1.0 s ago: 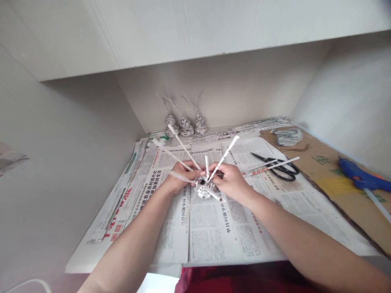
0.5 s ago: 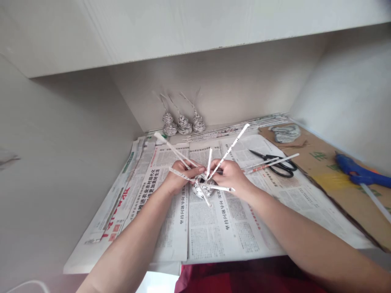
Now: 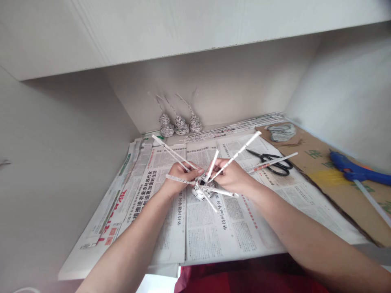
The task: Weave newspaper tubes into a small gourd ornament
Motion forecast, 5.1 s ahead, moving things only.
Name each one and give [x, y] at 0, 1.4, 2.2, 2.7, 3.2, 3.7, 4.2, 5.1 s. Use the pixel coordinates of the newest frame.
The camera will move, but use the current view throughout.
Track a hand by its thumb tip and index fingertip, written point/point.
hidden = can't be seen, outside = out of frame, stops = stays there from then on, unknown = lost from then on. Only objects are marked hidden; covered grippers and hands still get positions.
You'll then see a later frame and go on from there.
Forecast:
partly woven newspaper gourd with protruding tubes: [203, 189] [206, 184] [209, 185] [211, 188] [210, 189] [212, 192] [202, 185] [194, 175]
left hand: [206, 172]/[202, 172] [205, 170]/[204, 167] [206, 171]/[206, 169] [209, 176]/[207, 173] [209, 178]/[206, 172] [211, 178]/[208, 175] [199, 172]/[202, 172] [189, 162]/[188, 166]
right hand: [211, 175]/[208, 175] [209, 162]/[207, 160] [209, 164]/[210, 166] [208, 167]/[211, 170] [207, 168]/[204, 168] [212, 169]/[205, 170] [204, 177]/[206, 176] [224, 159]/[220, 155]

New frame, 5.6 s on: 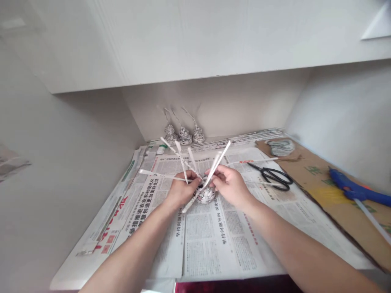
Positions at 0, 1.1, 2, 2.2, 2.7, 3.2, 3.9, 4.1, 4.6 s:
partly woven newspaper gourd with protruding tubes: [205, 194] [208, 191] [206, 194] [206, 195] [206, 192] [197, 187] [204, 192] stops
left hand: [201, 178]/[201, 181] [204, 178]/[203, 179] [207, 179]/[204, 178] [208, 180]/[206, 177] [204, 177]/[202, 179] [193, 171]/[192, 173] [204, 177]/[203, 178] [205, 177]/[204, 178] [194, 192]/[197, 174]

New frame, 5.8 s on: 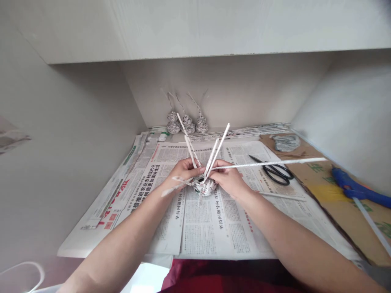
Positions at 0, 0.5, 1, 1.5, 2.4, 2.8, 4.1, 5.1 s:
partly woven newspaper gourd with protruding tubes: [205, 186] [205, 187] [206, 182] [206, 182] [207, 186] [207, 187] [207, 196] [206, 188]
left hand: [207, 171]/[202, 169] [209, 176]/[205, 172] [207, 168]/[203, 166] [207, 170]/[204, 165] [210, 174]/[206, 168] [210, 174]/[206, 168] [211, 185]/[210, 173] [209, 177]/[209, 175]
right hand: [206, 172]/[210, 173] [208, 172]/[210, 174] [209, 168]/[206, 168] [207, 169]/[206, 171] [207, 170]/[210, 175] [208, 168]/[211, 171] [207, 175]/[213, 179] [216, 183]/[215, 182]

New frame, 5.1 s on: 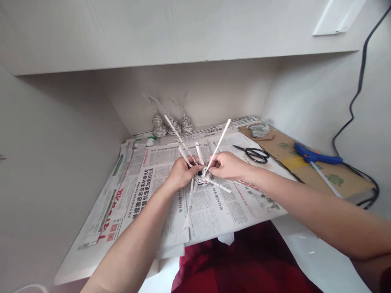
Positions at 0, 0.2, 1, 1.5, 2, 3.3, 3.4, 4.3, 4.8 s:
right hand: [211, 171]/[209, 171] [213, 170]/[209, 171] [214, 165]/[213, 165] [210, 158]/[211, 160] [203, 161]/[205, 163] [209, 161]/[212, 164] [209, 161]/[213, 165] [208, 167]/[211, 168] [209, 165]/[212, 166]

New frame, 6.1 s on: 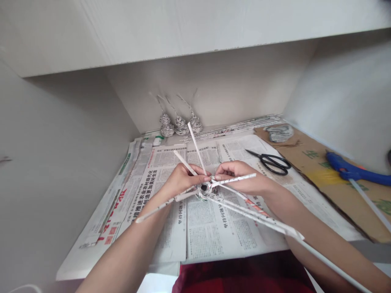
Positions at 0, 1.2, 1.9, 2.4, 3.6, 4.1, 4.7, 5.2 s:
partly woven newspaper gourd with protruding tubes: [206, 190] [202, 183] [209, 186] stops
left hand: [210, 179]/[209, 176] [203, 165]/[200, 164] [210, 170]/[206, 169] [208, 173]/[213, 172] [207, 171]/[204, 171] [208, 168]/[204, 172] [208, 167]/[206, 169] [208, 168]/[203, 169]
right hand: [215, 179]/[217, 182] [212, 173]/[207, 168] [211, 167]/[214, 170] [212, 171]/[214, 170] [210, 171]/[210, 172] [209, 172]/[210, 174] [211, 170]/[216, 173] [210, 171]/[215, 175]

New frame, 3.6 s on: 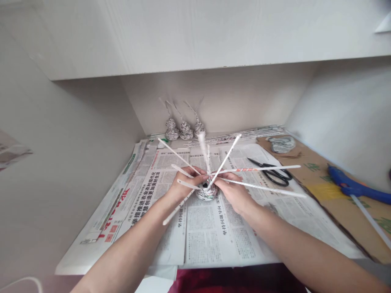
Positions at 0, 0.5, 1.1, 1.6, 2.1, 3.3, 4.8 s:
left hand: [209, 176]/[206, 176] [210, 174]/[206, 178] [211, 173]/[208, 175] [210, 173]/[206, 174] [211, 179]/[209, 172] [212, 174]/[209, 174] [205, 192]/[211, 167]

